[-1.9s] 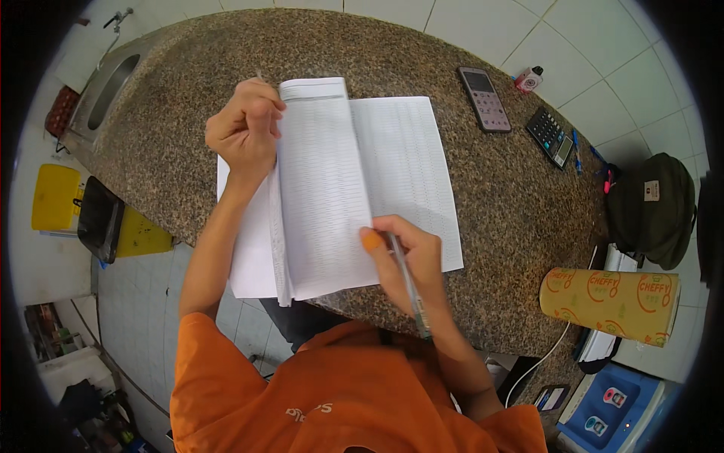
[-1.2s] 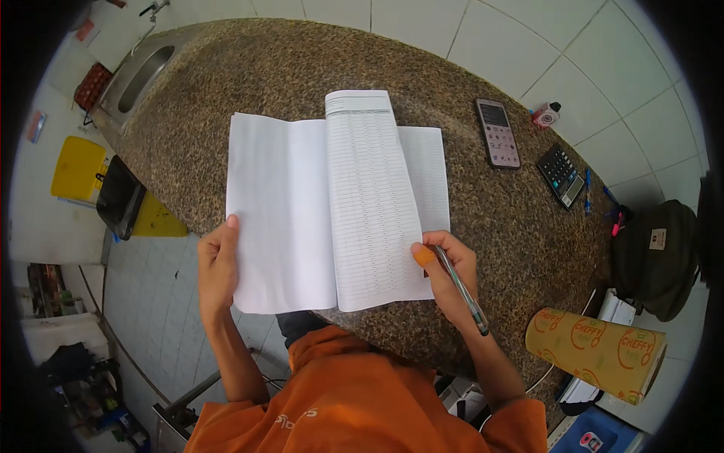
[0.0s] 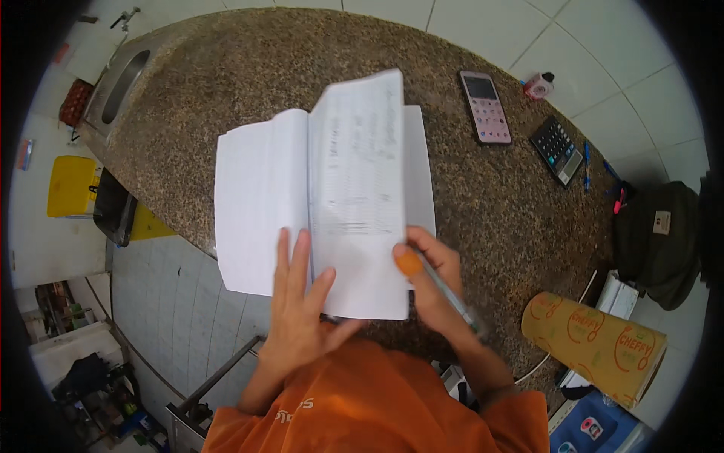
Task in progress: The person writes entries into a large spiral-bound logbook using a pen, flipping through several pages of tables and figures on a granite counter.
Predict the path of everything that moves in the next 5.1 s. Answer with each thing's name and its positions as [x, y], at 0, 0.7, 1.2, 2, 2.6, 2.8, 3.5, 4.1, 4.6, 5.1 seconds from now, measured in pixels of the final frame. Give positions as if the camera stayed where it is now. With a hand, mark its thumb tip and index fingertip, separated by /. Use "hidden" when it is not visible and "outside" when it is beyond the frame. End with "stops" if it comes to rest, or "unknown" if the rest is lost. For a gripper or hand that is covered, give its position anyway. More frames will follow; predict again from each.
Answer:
white paper logbook: [322, 210] [323, 209] [342, 207] [356, 210] [325, 214] [316, 210] [297, 203] [298, 194] [297, 180] [296, 176]
clear pen with green tip: [448, 293] [428, 335] [456, 299] [458, 294] [421, 323] [391, 281] [352, 210] [388, 110] [391, 127] [381, 113]
left hand: [351, 294]/[320, 254] [248, 292]/[228, 333] [362, 292]/[355, 299] [372, 293]/[365, 268] [317, 276]/[289, 242] [275, 275]/[255, 252] [310, 291]/[307, 240] [319, 199]/[315, 185] [321, 201]/[315, 180] [322, 201]/[319, 177]
right hand: [393, 248]/[381, 238] [423, 295]/[438, 296] [433, 287]/[453, 269] [433, 283]/[447, 265] [353, 306]/[395, 309] [338, 248]/[365, 236] [319, 186]/[333, 174] [348, 100]/[351, 108] [357, 126]/[365, 123] [354, 118]/[366, 111]

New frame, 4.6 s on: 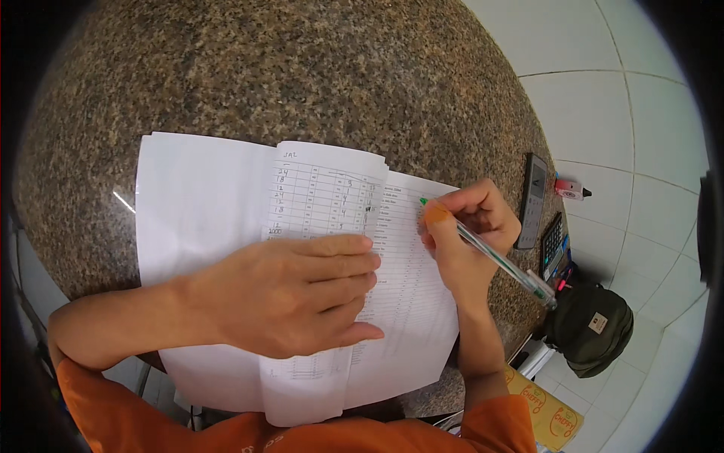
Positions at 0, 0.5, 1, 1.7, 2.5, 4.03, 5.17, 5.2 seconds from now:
white paper logbook: [311, 272] [307, 258] [322, 259] [319, 259] [312, 256] [316, 257] [311, 259] [310, 259]
clear pen with green tip: [489, 251] [494, 238] [484, 259] [480, 257] [483, 265] [482, 267] [476, 272] [474, 271]
left hand: [362, 328]/[358, 295] [368, 332]/[365, 293] [353, 313]/[359, 287] stops
right hand: [426, 203]/[442, 209] [438, 201]/[458, 198] [423, 213]/[446, 215] [416, 217]/[439, 217] [421, 227]/[445, 225] [423, 232]/[445, 229] [418, 240]/[440, 232] [416, 238]/[439, 230]

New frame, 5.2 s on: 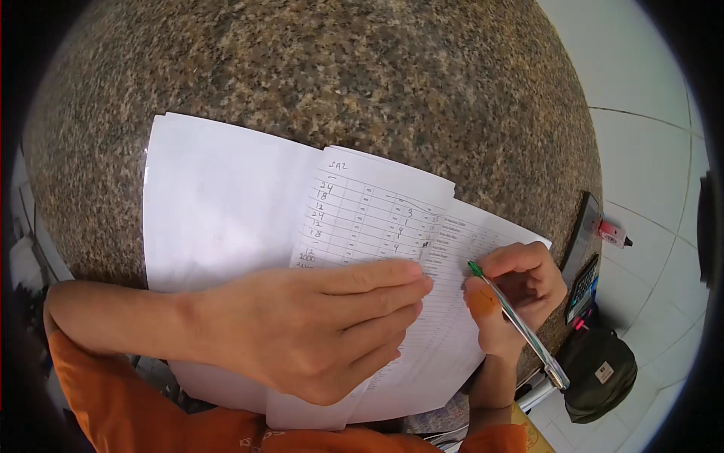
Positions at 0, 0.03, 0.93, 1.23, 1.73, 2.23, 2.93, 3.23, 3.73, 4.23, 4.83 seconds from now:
clear pen with green tip: [518, 322] [517, 321] [514, 325] [519, 326] [520, 320] [510, 328] [513, 329] [516, 330] [510, 329] [511, 332] [507, 339]
left hand: [384, 343]/[388, 322] [383, 343]/[387, 322] [376, 347]/[388, 324] [384, 348]/[395, 324] [389, 339]/[396, 317] [380, 341]/[389, 319] [384, 341]/[389, 316] [384, 341]/[392, 317] [383, 343]/[389, 320] [383, 343]/[389, 321] [378, 360]/[373, 340]
right hand: [466, 274]/[491, 271] [465, 272]/[491, 269] [460, 272]/[486, 272] [467, 270]/[493, 271] [469, 270]/[495, 265] [459, 275]/[484, 276] [459, 277]/[485, 275] [463, 280]/[488, 279] [459, 279]/[483, 280] [459, 277]/[485, 278] [457, 287]/[480, 286]

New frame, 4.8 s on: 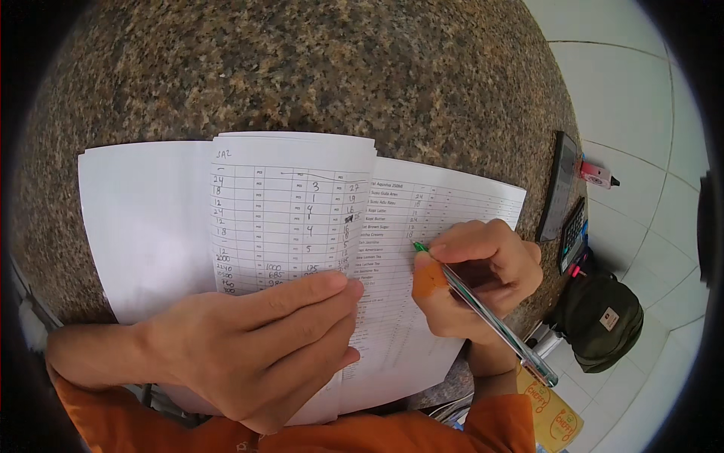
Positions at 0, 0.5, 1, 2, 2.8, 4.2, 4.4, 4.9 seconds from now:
clear pen with green tip: [484, 311] [475, 317] [480, 318] [471, 324] [475, 324] [479, 322] [479, 322] [470, 322]
left hand: [340, 352]/[329, 332] [338, 353]/[323, 332] [349, 349]/[332, 325] [340, 368]/[324, 325] [343, 365]/[324, 327] [346, 364]/[332, 338] [348, 367]/[331, 341] [341, 366]/[324, 341]
right hand: [417, 259]/[442, 256] [406, 272]/[435, 265] [415, 269]/[437, 269] [402, 276]/[431, 277] [410, 277]/[437, 274] [411, 270]/[439, 266] [419, 270]/[446, 270] [402, 279]/[430, 273]

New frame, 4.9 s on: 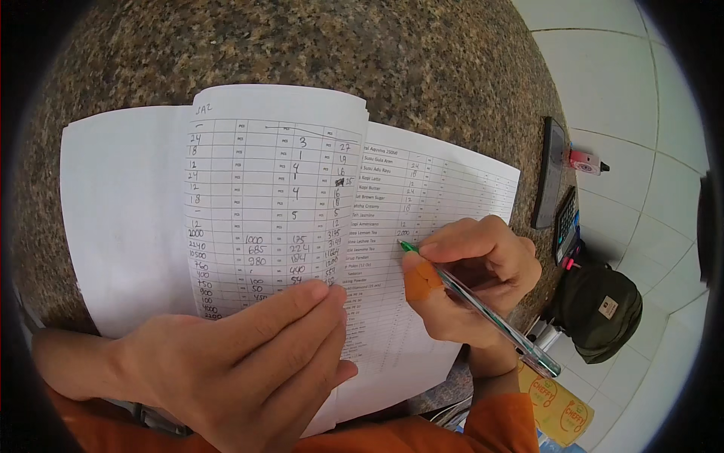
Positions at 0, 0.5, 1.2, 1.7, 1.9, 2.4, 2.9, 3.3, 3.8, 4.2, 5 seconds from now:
white paper logbook: [277, 243] [279, 242] [278, 242] [291, 236] [272, 242] [274, 248] [277, 246] [277, 247] [280, 247] [278, 249] [258, 243]
clear pen with green tip: [478, 306] [482, 306] [483, 310] [492, 290] [487, 305] [485, 314] [476, 314] stops
left hand: [339, 365]/[319, 336] [339, 365]/[321, 334] [338, 366]/[320, 334] [349, 351]/[332, 323] [348, 361]/[329, 328] [339, 371]/[317, 341] [342, 369]/[323, 336] [339, 371]/[319, 340] [340, 369]/[320, 337] [342, 375]/[324, 341] [344, 377]/[322, 338]
right hand: [402, 264]/[432, 255] [408, 262]/[437, 256] [409, 262]/[440, 254] [429, 258]/[468, 251] [426, 266]/[451, 243] [413, 265]/[447, 260] [401, 272]/[433, 268] [401, 275]/[436, 265] [403, 275]/[437, 263] [407, 271]/[436, 268] [405, 284]/[438, 261]

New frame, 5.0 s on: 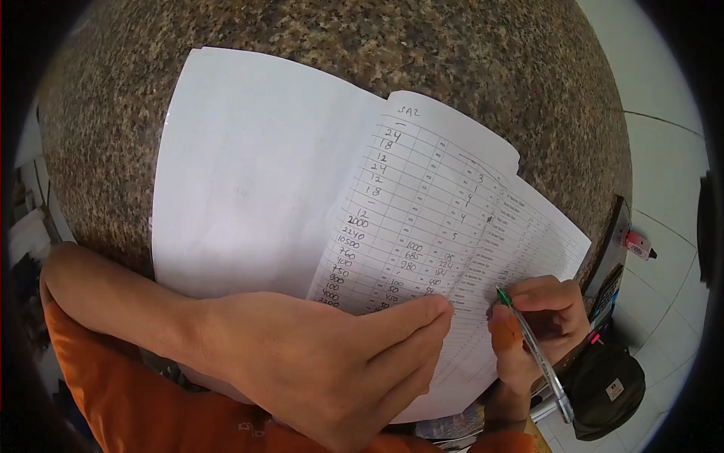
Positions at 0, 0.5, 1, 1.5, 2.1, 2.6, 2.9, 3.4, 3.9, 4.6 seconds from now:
white paper logbook: [373, 240] [401, 248] [389, 249] [391, 251] [387, 241] [389, 254] [387, 251] [389, 252] [389, 251] [382, 248]
left hand: [413, 383]/[409, 342] [426, 377]/[416, 339] [413, 385]/[403, 344] [414, 383]/[405, 343] [423, 377]/[419, 337] [396, 398]/[392, 361] [400, 387]/[392, 357] [405, 386]/[408, 357] [400, 390]/[396, 354] [382, 396]/[398, 359]
right hand: [486, 313]/[519, 301] [486, 313]/[518, 309] [482, 316]/[513, 313] [486, 307]/[514, 309] [492, 314]/[519, 304] [495, 314]/[522, 315] [483, 314]/[511, 317] [479, 314]/[507, 319] [482, 314]/[512, 316] [483, 322]/[513, 310]

